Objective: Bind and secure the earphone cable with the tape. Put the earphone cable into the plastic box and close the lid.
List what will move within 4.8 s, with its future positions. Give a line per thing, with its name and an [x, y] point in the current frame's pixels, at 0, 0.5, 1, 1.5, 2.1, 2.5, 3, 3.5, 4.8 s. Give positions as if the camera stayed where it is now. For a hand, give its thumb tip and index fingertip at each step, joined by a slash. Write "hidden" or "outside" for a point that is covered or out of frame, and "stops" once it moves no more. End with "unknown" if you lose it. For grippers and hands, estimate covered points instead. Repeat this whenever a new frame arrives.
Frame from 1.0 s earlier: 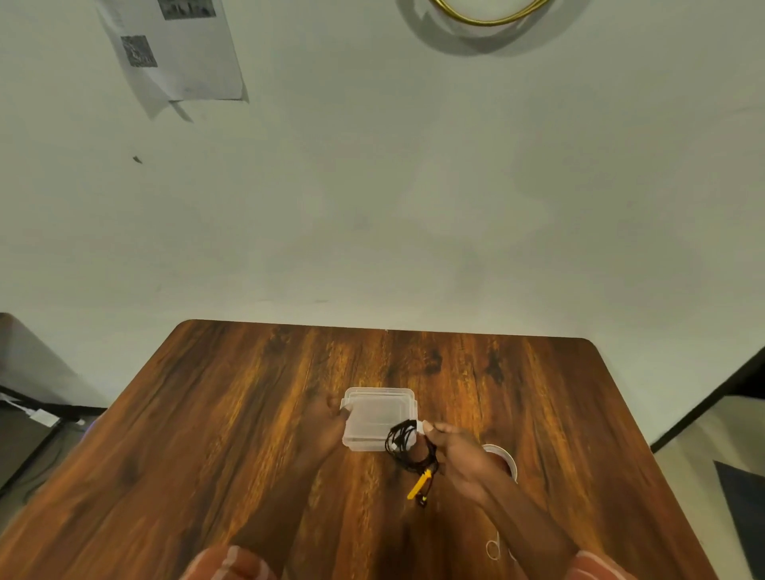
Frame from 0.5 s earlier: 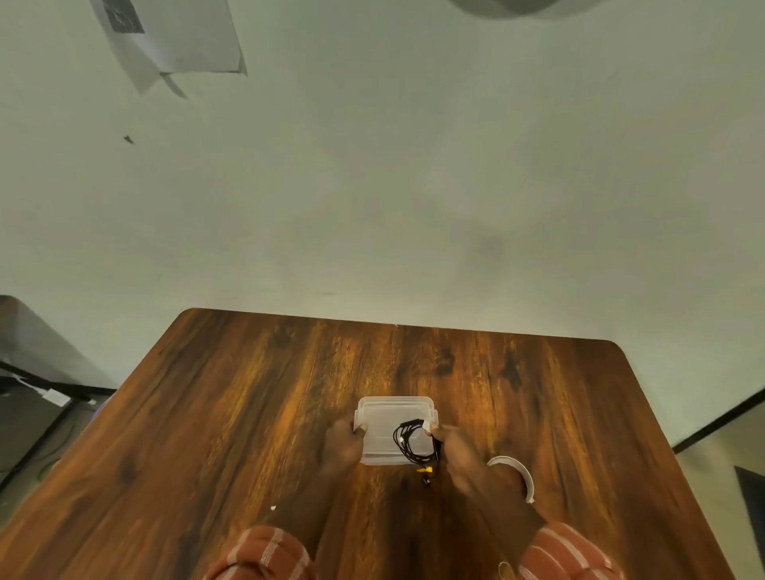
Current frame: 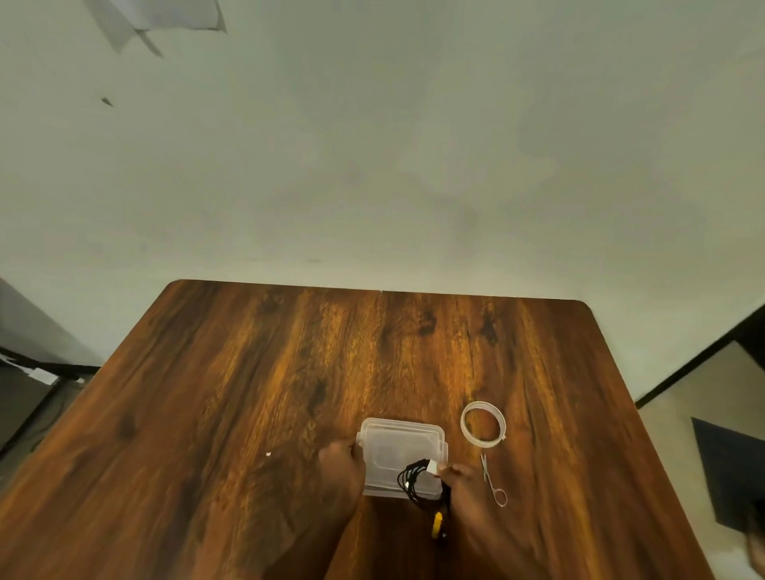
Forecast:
clear plastic box: [402, 471] [403, 490] [403, 490] [403, 490] [403, 490] [409, 483] stops
clear plastic lid: [403, 454] [352, 424] [314, 413] [412, 404] [411, 459] stops
coiled black earphone cable: [424, 486] [416, 461] [394, 470] [404, 477] stops
white tape roll: [483, 423] [483, 423] [483, 423] [483, 423] [483, 423] [483, 423] [483, 423] [483, 423] [391, 452]
left hand: [353, 440]/[356, 443] [304, 425]/[312, 427] [275, 429]/[272, 425] [378, 416]/[381, 397] [362, 440]/[365, 423] [371, 469]/[364, 453] [364, 469]/[362, 462] [367, 466]/[360, 458] [354, 451]/[365, 468]
right hand: [438, 471]/[430, 476] [432, 441]/[421, 443] [411, 461]/[409, 450] [467, 405]/[442, 428] [455, 461]/[452, 459] [454, 461]/[455, 461] [447, 465]/[453, 465] [452, 469]/[449, 471] [431, 475]/[437, 461]

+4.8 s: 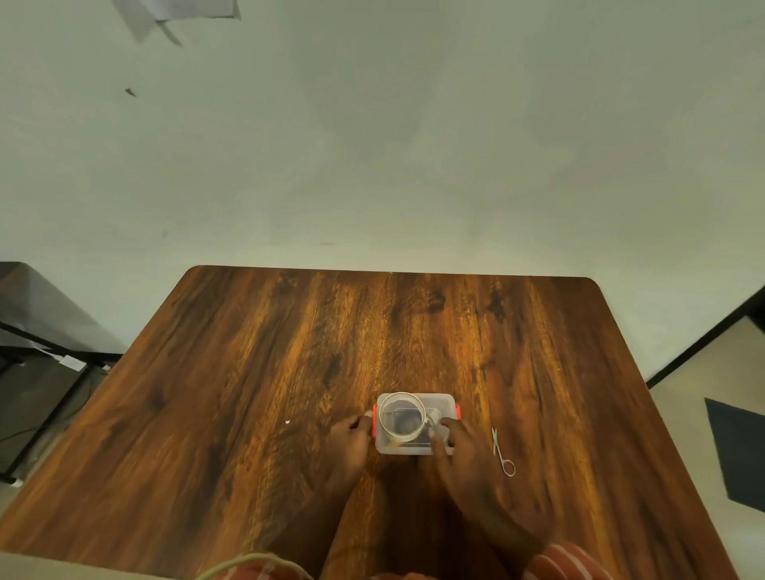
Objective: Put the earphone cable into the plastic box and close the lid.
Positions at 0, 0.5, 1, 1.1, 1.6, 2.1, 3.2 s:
clear plastic box: [415, 429] [418, 431] [417, 432] [417, 432] [418, 432] [417, 430] [414, 372]
clear plastic lid: [416, 422] [416, 422] [416, 422] [416, 422] [416, 422] [417, 422] [414, 365]
small metal scissors: [501, 456] [500, 464] [499, 469] [500, 471] [453, 413] [437, 426] [437, 426]
left hand: [368, 414]/[379, 429] [375, 411]/[381, 423] [375, 416]/[379, 419] [376, 415]/[378, 416] [378, 415]/[377, 413] [372, 411]/[378, 424] [371, 331]/[381, 355]

